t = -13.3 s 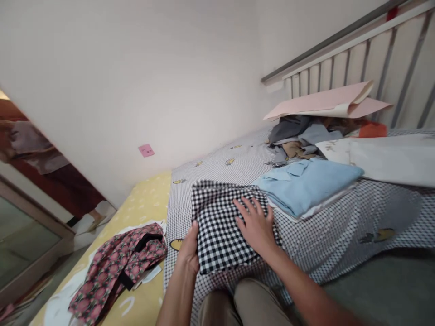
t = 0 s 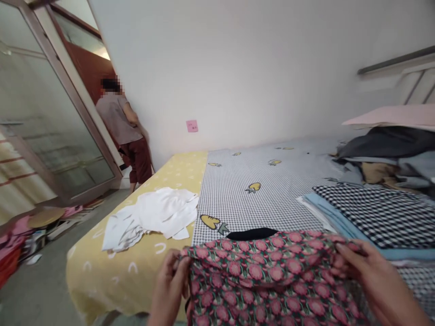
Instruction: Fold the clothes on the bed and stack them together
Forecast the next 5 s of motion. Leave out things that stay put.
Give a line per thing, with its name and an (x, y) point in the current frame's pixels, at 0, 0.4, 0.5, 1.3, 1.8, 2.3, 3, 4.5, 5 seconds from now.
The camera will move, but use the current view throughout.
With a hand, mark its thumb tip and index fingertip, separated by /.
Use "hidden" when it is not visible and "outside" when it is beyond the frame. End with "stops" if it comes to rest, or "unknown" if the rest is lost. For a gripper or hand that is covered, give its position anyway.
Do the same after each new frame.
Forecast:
pink floral shirt with black trim: (268, 281) (245, 232) (235, 227) (240, 232) (238, 230) (236, 229) (236, 229) (241, 219) (236, 225)
left hand: (188, 250)/(186, 260) (204, 191)/(202, 180) (199, 204)/(200, 194) (189, 239)/(189, 238) unknown
right hand: (327, 240)/(335, 241) (272, 176)/(279, 163) (277, 191)/(279, 179) (301, 228)/(305, 230) unknown

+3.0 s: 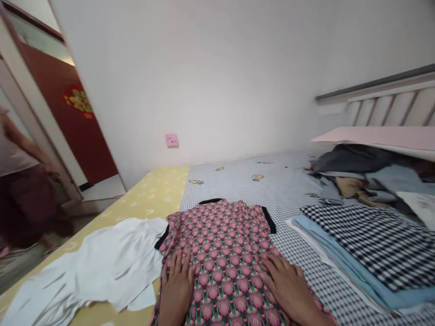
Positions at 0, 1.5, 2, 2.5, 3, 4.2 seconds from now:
left hand: (190, 269)/(189, 252) (190, 268)/(189, 251) (190, 268)/(187, 252) (164, 242)/(159, 244) (156, 230)/(157, 232) (151, 230)/(153, 240)
right hand: (262, 267)/(261, 260) (275, 212)/(270, 200) (246, 247)/(244, 234) stops

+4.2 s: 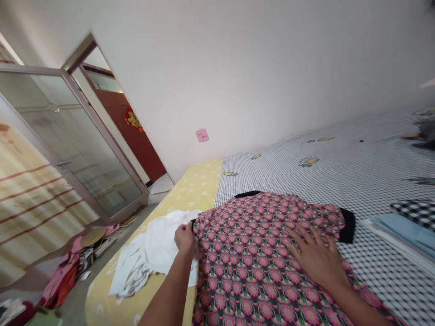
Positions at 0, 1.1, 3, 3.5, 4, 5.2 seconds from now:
pink floral shirt with black trim: (262, 258) (291, 292) (288, 254) (299, 275) (321, 324) (317, 314)
left hand: (189, 221)/(192, 231) outside unknown
right hand: (290, 243)/(288, 230) (290, 254)/(285, 233) (239, 212)/(246, 215) (270, 228)/(274, 218) outside outside

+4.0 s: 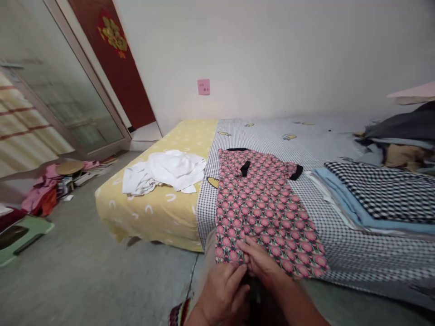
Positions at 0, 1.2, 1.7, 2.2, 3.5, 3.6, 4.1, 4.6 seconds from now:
pink floral shirt with black trim: (262, 213) (259, 214) (258, 192) (258, 192) (258, 192) (258, 190) (245, 180) (245, 179)
left hand: (245, 286)/(247, 266) (204, 273)/(215, 248) (210, 200)/(218, 185) (226, 178)/(231, 169) (226, 175)/(229, 167) stops
right hand: (236, 241)/(233, 234) (233, 244)/(237, 242) unknown

